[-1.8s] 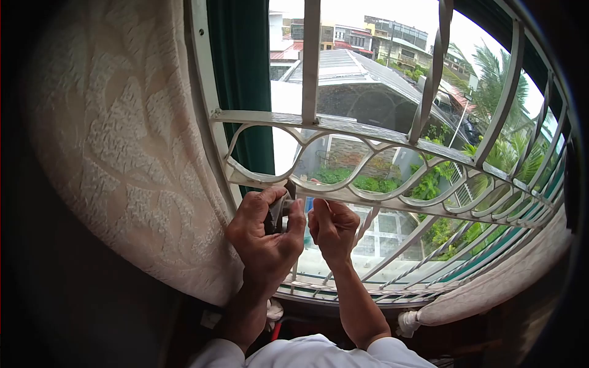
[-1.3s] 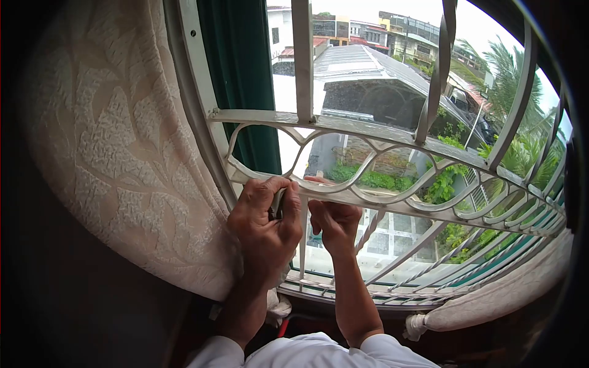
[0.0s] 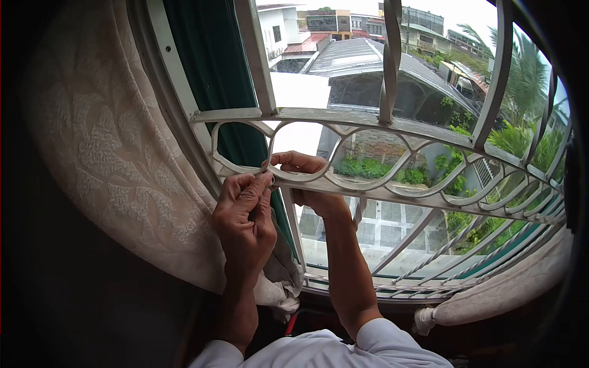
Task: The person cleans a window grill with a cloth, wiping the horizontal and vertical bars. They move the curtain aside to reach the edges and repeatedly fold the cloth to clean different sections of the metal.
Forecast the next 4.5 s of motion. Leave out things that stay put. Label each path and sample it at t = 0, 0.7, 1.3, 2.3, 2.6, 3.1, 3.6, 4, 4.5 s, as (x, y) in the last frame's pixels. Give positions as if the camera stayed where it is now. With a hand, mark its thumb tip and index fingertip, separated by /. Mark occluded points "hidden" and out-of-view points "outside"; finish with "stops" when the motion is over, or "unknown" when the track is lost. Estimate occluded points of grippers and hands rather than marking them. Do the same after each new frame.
grey cleaning cloth: (279, 241) (288, 246) (287, 243) (271, 199) (284, 200) (280, 204) (274, 198) (264, 196) (279, 197)
left hand: (265, 188)/(268, 172) (268, 183)/(266, 182) (266, 186)/(267, 169) (275, 198)/(263, 177) (272, 202)/(264, 177) (271, 216)/(267, 189) (269, 222)/(262, 195) (251, 207)/(249, 186) (270, 227)/(264, 202)
right hand: (284, 170)/(270, 159) (279, 159)/(268, 160) (278, 152)/(272, 160) (282, 156)/(276, 162) (292, 159)/(287, 161) (290, 160)/(285, 161) (283, 158)/(278, 159) (280, 159)/(276, 163) (292, 166)/(285, 165)

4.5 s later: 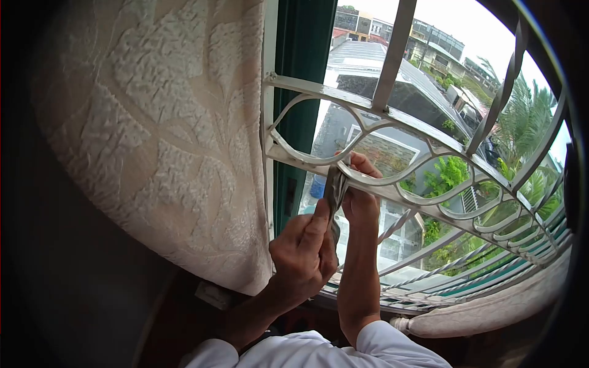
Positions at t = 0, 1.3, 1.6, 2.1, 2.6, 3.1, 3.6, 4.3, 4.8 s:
grey cleaning cloth: (335, 195) (257, 200) (259, 190) (261, 175) (277, 174) (285, 171) (279, 161) (281, 180) (277, 198)
left hand: (322, 226)/(328, 199) (256, 206)/(245, 198) (268, 183)/(253, 181) (274, 160)/(258, 160) (285, 169)/(273, 146) (282, 190)/(281, 160) (267, 171)/(268, 155) (279, 214)/(277, 202) (278, 251)/(278, 236)
right hand: (350, 164)/(341, 161) (289, 178)/(265, 170) (283, 158)/(266, 160) (293, 152)/(292, 138) (287, 136)/(279, 130) (304, 152)/(295, 142) (311, 153)/(303, 140) (308, 159)/(295, 150) (268, 201)/(262, 194)

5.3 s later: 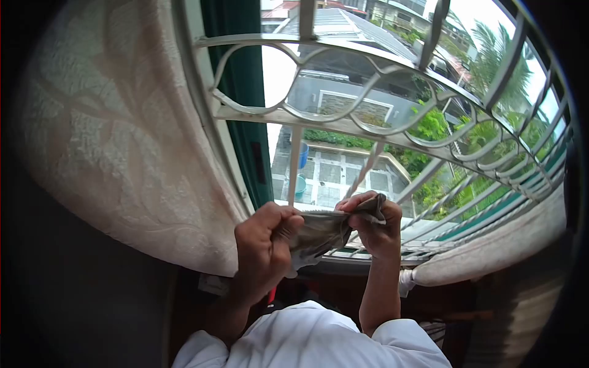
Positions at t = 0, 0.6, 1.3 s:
grey cleaning cloth: (321, 232) (365, 249) (366, 219)
left hand: (296, 217)/(296, 215) (335, 220)/(342, 215) (362, 194)/(367, 179)
right hand: (352, 218)/(349, 209) (401, 244)/(393, 223) (377, 214)/(373, 182)

